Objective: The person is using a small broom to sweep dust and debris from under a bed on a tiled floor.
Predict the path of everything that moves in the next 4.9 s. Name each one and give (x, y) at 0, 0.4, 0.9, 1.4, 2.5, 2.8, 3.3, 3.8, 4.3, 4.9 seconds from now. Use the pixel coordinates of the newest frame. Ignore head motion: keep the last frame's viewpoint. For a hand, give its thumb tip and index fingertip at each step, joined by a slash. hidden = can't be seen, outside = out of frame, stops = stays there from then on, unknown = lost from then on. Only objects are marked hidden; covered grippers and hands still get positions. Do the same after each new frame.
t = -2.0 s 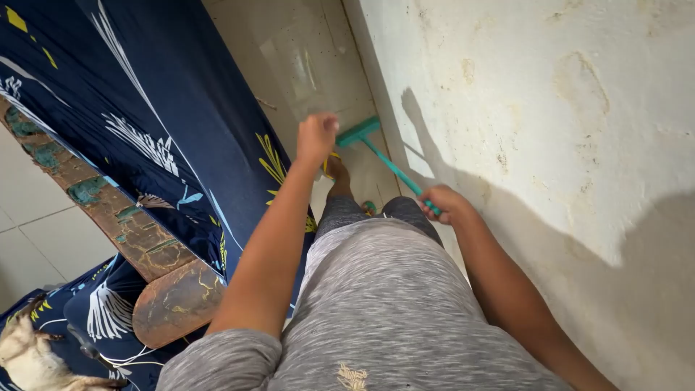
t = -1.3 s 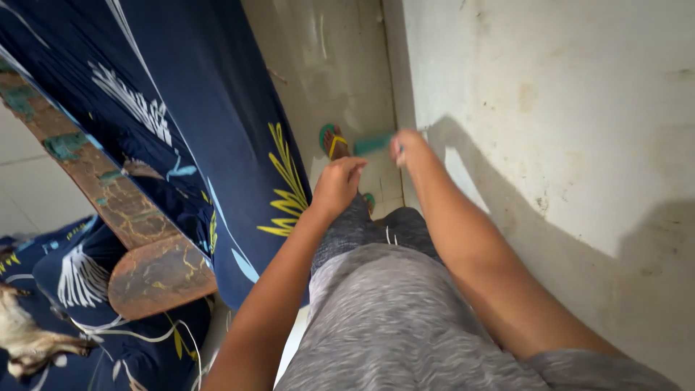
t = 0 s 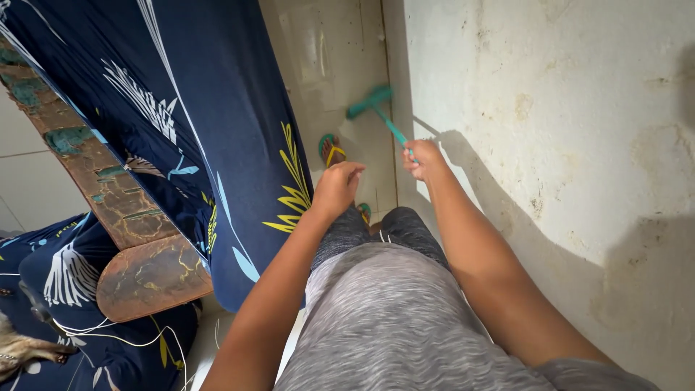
teal plastic broom: (389, 124) (397, 157) (355, 114) (336, 142) (320, 32) (335, 113) (329, 44) (342, 107) (355, 36) (368, 136)
left hand: (357, 175)/(363, 167) (361, 171)/(366, 164) (347, 170)/(350, 161) (334, 157)/(336, 148) (328, 130)/(329, 119) (328, 143)/(330, 132) (328, 153)/(330, 140) (341, 153)/(343, 143) (339, 158)/(342, 147) (346, 159)/(349, 151)
right hand: (406, 144)/(409, 147) (419, 184)/(420, 185) (398, 159)/(396, 164) (367, 145)/(372, 151) (377, 52)/(378, 57) (374, 116)/(375, 118) (372, 56)/(374, 57) (389, 117)/(384, 114) (390, 83)/(391, 81) (416, 154)/(413, 148)

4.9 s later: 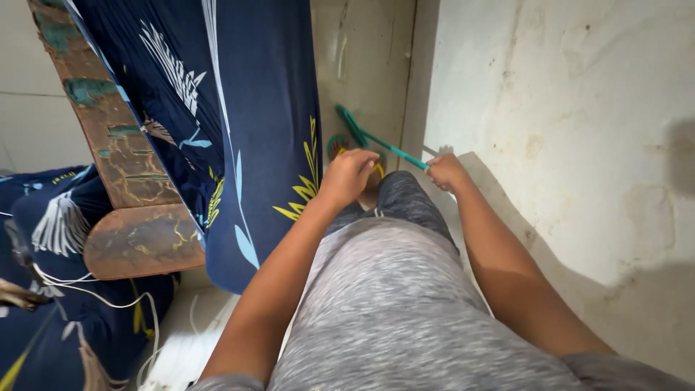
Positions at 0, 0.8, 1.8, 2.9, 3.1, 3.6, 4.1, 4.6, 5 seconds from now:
teal plastic broom: (386, 146) (409, 132) (422, 128) (416, 29) (422, 36) (414, 61) (410, 26) (396, 103) (413, 128)
left hand: (372, 163)/(375, 157) (374, 158)/(379, 154) (382, 162)/(387, 156) (385, 93)/(390, 88) (392, 88)/(396, 83) (389, 94)/(392, 91) (384, 88)/(388, 84) (394, 109)/(399, 102) (413, 140)/(417, 137)
right hand: (427, 171)/(425, 165) (436, 183)/(440, 179) (437, 178)/(438, 181) (436, 58)/(434, 56) (446, 89)/(448, 92) (440, 73)/(438, 72) (427, 81)/(426, 84) (422, 129)/(420, 133) (430, 179)/(431, 186)

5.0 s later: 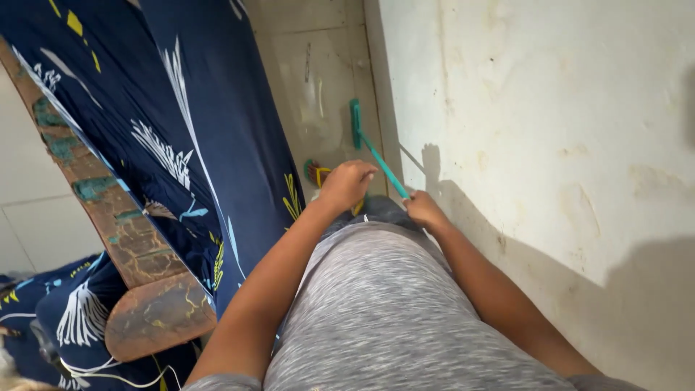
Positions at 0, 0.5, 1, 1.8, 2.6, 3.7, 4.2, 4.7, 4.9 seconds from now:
teal plastic broom: (379, 160) (408, 195) (454, 247) (422, 251) (396, 194) (419, 288) (401, 291) (408, 292) (400, 315)
left hand: (370, 176)/(374, 172) (405, 213)/(410, 207) (407, 308)/(412, 300) (370, 365)/(375, 357) (358, 361)/(362, 352) (402, 368)/(411, 363) (398, 371)/(406, 367) (388, 359)/(394, 355) (388, 364)/(395, 360)
right hand: (404, 201)/(407, 207) (426, 259)/(427, 257) (438, 322)/(448, 304) (411, 301)/(421, 285) (392, 236)/(399, 226) (404, 381)/(408, 371) (397, 349)/(399, 352) (405, 356)/(406, 356) (401, 367)/(399, 369)

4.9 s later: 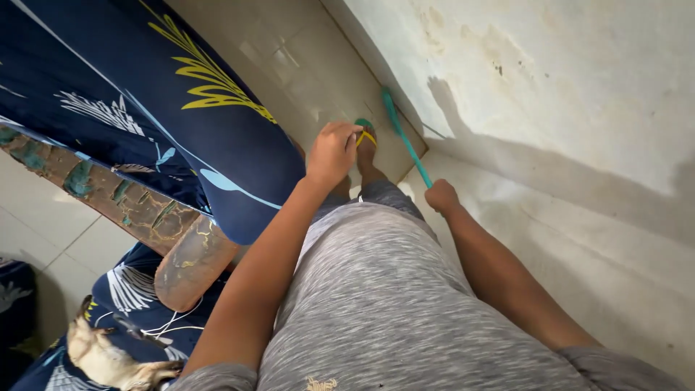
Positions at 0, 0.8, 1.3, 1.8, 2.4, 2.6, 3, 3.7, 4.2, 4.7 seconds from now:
teal plastic broom: (405, 140) (386, 123) (417, 174) (402, 155) (434, 169) (451, 186) (457, 204) (419, 153) (453, 189) (413, 159)
left hand: (353, 136)/(359, 129) (366, 149)/(373, 144) (381, 148)/(389, 144) (396, 156)/(405, 152) (398, 200)/(406, 195) (405, 196)/(412, 194) (395, 213)/(399, 210) (378, 222)/(383, 218) (406, 226)/(411, 220) (400, 211)/(405, 209)
right hand: (433, 192)/(433, 197) (401, 154)/(402, 158) (418, 197)/(419, 200) (406, 198)/(408, 200) (436, 222)/(440, 213) (458, 252)/(461, 239) (460, 271)/(465, 257) (422, 192)/(422, 198) (454, 228)/(456, 222) (418, 259)/(425, 245)

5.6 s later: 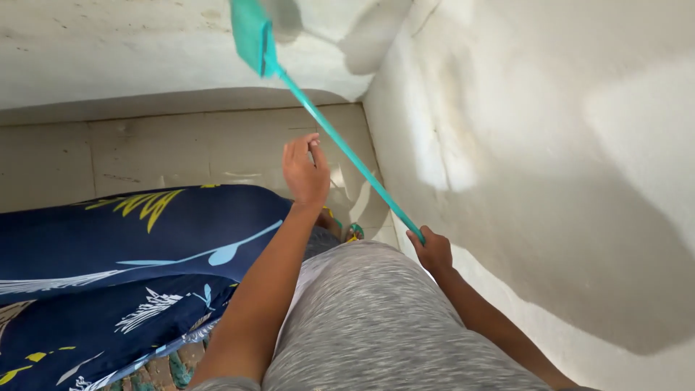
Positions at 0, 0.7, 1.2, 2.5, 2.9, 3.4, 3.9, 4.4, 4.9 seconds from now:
teal plastic broom: (324, 124) (391, 133) (371, 158) (370, 167) (363, 164) (377, 193) (381, 178) (353, 113) (315, 105)
left hand: (313, 143)/(317, 136) (343, 211)/(347, 206) (356, 214)/(359, 211) (356, 217)/(359, 214) (351, 220)/(355, 217) (352, 222)/(357, 218) (338, 175)/(341, 172) (290, 125)/(293, 119) (267, 121)/(268, 116)
right hand: (408, 234)/(422, 242) (402, 241)/(404, 258) (400, 259)/(403, 274) (405, 253)/(409, 272) (408, 259)/(414, 274) (408, 252)/(414, 254) (394, 193)/(395, 194) (366, 116)/(366, 114) (326, 104)/(327, 104)

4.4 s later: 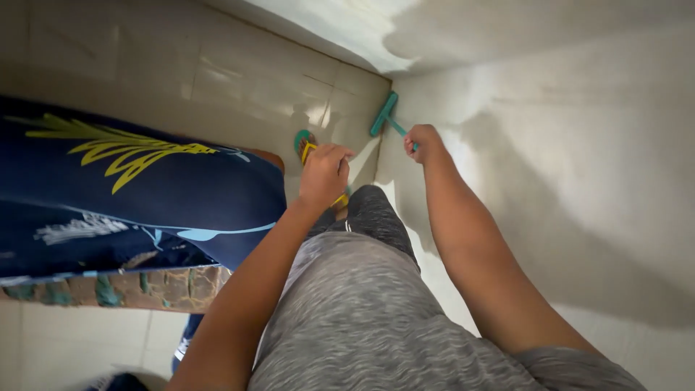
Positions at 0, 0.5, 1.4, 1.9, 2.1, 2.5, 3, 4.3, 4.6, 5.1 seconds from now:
teal plastic broom: (396, 127) (359, 93) (365, 99) (376, 94) (350, 83) (326, 80) (310, 60) (239, 53) (321, 84) (299, 83)
left hand: (345, 159)/(351, 156) (319, 140)/(322, 135) (324, 134)/(329, 126) (344, 132)/(349, 127) (336, 139)/(341, 135) (319, 146)/(323, 140) (315, 150)/(319, 145) (247, 132)/(250, 125) (247, 116)/(249, 109) (249, 112)/(252, 105)
right hand: (408, 136)/(409, 136) (370, 97)/(372, 99) (396, 135)/(399, 138) (420, 138)/(416, 134) (394, 116)/(395, 115) (386, 113)/(382, 112) (360, 90)/(358, 88) (290, 64)/(296, 65) (369, 89)/(374, 92) (330, 101)/(332, 100)

